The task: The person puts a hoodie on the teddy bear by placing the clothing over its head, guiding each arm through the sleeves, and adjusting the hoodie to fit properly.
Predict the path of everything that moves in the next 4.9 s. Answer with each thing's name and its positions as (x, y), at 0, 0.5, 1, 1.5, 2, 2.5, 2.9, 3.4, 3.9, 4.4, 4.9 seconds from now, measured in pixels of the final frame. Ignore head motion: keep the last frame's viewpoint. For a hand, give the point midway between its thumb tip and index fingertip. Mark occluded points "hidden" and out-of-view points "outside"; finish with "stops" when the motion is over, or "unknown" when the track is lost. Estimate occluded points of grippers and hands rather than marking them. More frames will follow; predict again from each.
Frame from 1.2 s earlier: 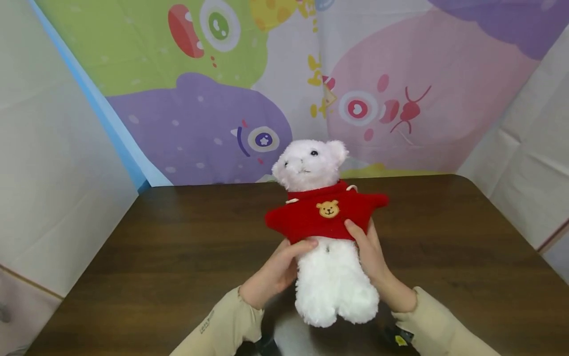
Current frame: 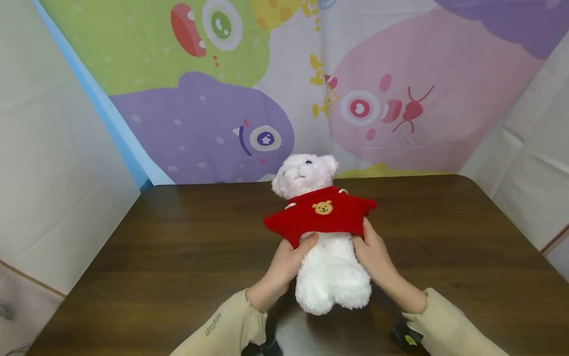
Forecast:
white teddy bear: (325, 235) (320, 239) (324, 248) (323, 250) (321, 259) (325, 257) (329, 256) stops
red toy hoodie: (321, 214) (318, 223) (321, 234) (321, 238) (321, 240) (327, 241) stops
left hand: (312, 232) (304, 246) (304, 259) (278, 244) (283, 232) (286, 252) (288, 246) (281, 239) (286, 248) (290, 247) (282, 242)
right hand: (346, 221) (337, 238) (340, 246) (339, 217) (298, 248) (300, 248) (302, 243) (304, 245) (302, 245) stops

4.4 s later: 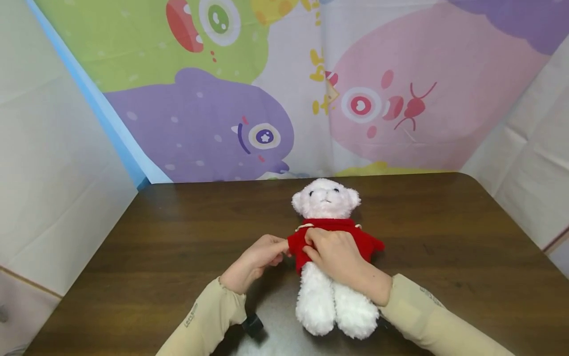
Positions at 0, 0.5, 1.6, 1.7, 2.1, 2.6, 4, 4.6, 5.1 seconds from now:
white teddy bear: (331, 257) (331, 256) (318, 262) (318, 262) (319, 262) (319, 261) (308, 267) stops
red toy hoodie: (332, 238) (329, 238) (314, 243) stops
left hand: (289, 247) (282, 242) (274, 227) (273, 227) (283, 233) (284, 232) (321, 239) stops
right hand: (304, 243) (300, 243) (309, 247) (307, 247) (302, 248) (304, 249) (345, 228) (338, 230) (331, 231)

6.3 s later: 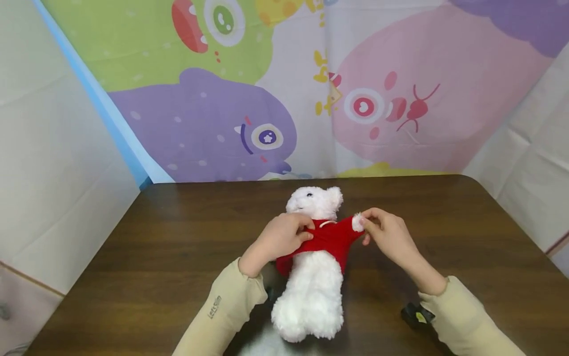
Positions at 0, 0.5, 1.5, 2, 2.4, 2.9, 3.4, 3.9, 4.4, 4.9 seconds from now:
white teddy bear: (313, 260) (316, 267) (318, 267) (318, 265) (315, 257) (320, 261) (318, 262) (314, 246) (315, 251) (320, 254)
red toy hoodie: (320, 238) (317, 243) (319, 243) (316, 241) (312, 232) (316, 243) (315, 245) (312, 228) (313, 225) (317, 233)
left hand: (310, 233) (337, 229) (312, 237) (289, 253) (289, 237) (290, 250) (282, 253) (287, 241) (292, 242) (295, 252)
right hand: (351, 220) (347, 226) (351, 221) (324, 249) (328, 247) (338, 262) (335, 264) (331, 249) (327, 249) (331, 257)

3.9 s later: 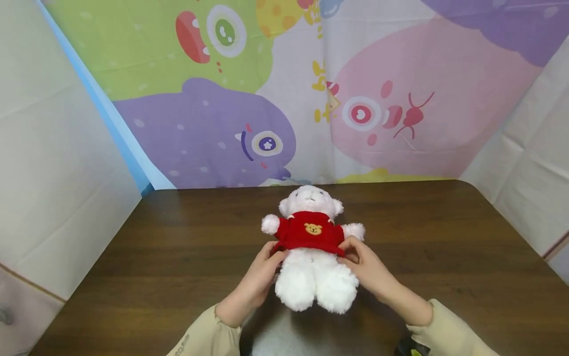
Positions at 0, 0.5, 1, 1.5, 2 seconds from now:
white teddy bear: (313, 250) (314, 255) (319, 258) (320, 262) (319, 265)
red toy hoodie: (311, 232) (312, 229) (316, 237) (316, 243) (317, 251)
left hand: (286, 245) (291, 246) (294, 256) (291, 246) (291, 256)
right hand: (330, 253) (326, 253) (330, 261) (335, 261) (340, 264)

